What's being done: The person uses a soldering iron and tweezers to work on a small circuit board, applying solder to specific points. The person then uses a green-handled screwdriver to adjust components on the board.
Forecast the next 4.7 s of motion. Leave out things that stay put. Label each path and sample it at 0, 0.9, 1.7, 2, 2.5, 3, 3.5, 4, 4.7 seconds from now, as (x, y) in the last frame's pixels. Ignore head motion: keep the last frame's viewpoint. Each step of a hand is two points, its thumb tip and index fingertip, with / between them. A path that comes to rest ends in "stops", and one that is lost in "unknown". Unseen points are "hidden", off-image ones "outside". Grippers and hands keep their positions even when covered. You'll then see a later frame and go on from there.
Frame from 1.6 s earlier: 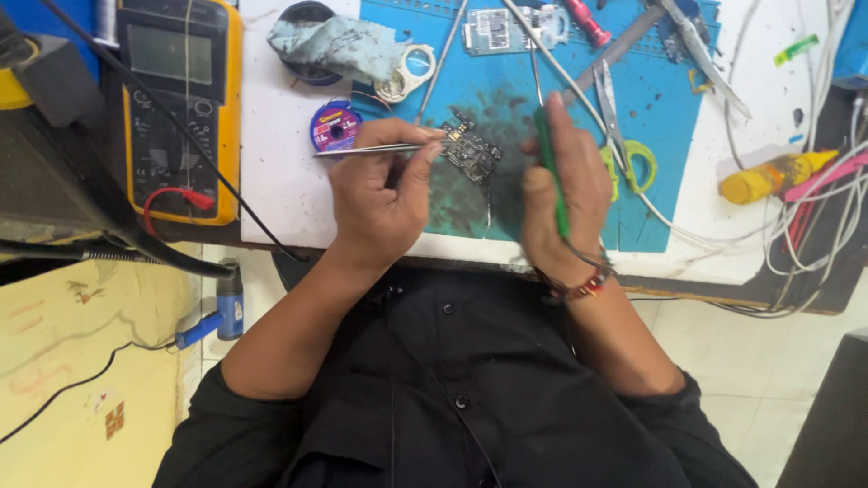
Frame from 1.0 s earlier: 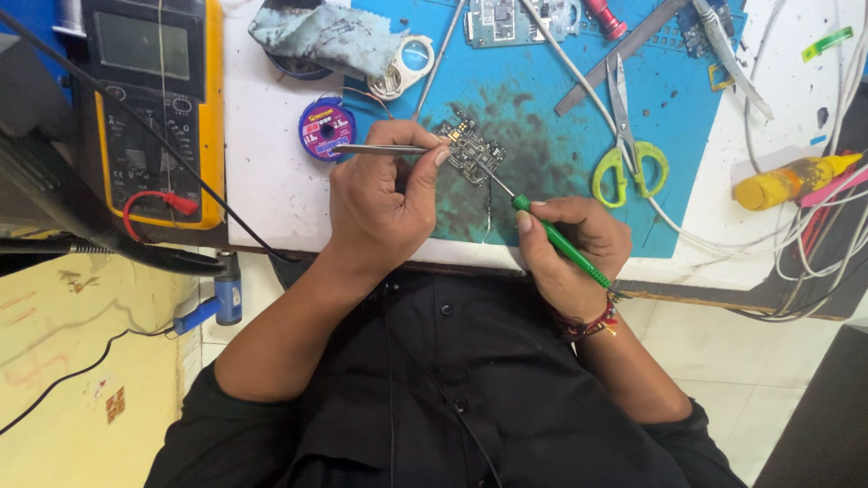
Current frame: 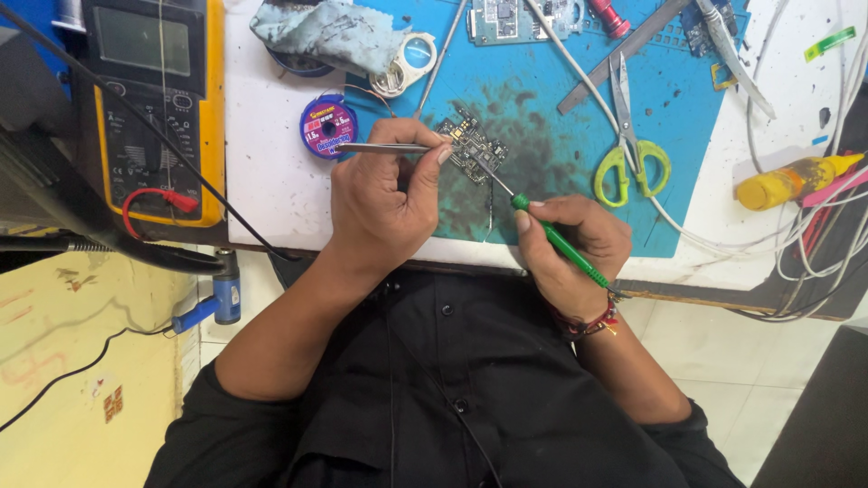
green-handled soldering iron: (538, 220) (538, 219) (539, 219) (540, 216) (539, 218) (538, 218) (537, 219) (550, 200) (522, 128)
metal tweezers: (392, 148) (391, 146) (391, 146) (391, 146) (391, 147) (390, 145) (390, 146) (380, 144) (342, 144)
left hand: (444, 146)/(431, 140) (444, 143)/(430, 137) (444, 143)/(430, 137) (444, 143)/(429, 139) (444, 143)/(430, 138) (445, 144)/(430, 138) (445, 144)/(430, 138) (435, 142)/(421, 135) (405, 138)/(384, 124)
right hand: (527, 215)/(537, 206) (527, 214)/(536, 207) (528, 213)/(538, 209) (528, 214)/(537, 209) (528, 216)/(539, 210) (527, 214)/(537, 210) (527, 215)/(536, 211) (526, 205)/(533, 176) (468, 188)/(503, 108)

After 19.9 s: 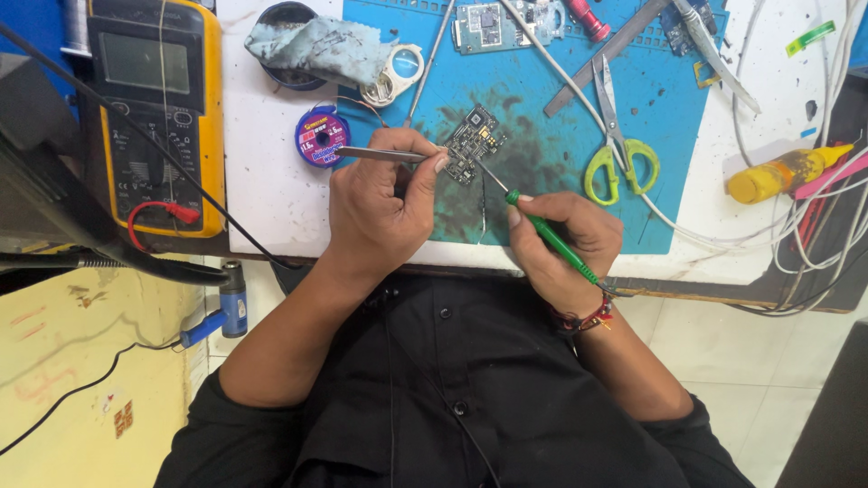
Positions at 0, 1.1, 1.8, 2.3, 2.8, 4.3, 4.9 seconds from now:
green-handled soldering iron: (532, 217) (542, 209) (500, 128) (612, 162) (621, 166) (539, 217) (539, 217)
metal tweezers: (391, 155) (391, 154) (361, 156) (365, 153) (376, 156) (389, 161) (390, 159)
left hand: (443, 155)/(428, 151) (441, 154)/(427, 149) (415, 148)/(400, 140) (422, 152)/(410, 142) (432, 152)/(418, 147) (440, 156)/(428, 152) (441, 157)/(427, 152)
right hand: (518, 211)/(524, 203) (528, 205)/(534, 189) (479, 179)/(478, 93) (603, 153)/(609, 138) (615, 156)/(618, 149) (519, 208)/(530, 204) (518, 209)/(529, 205)

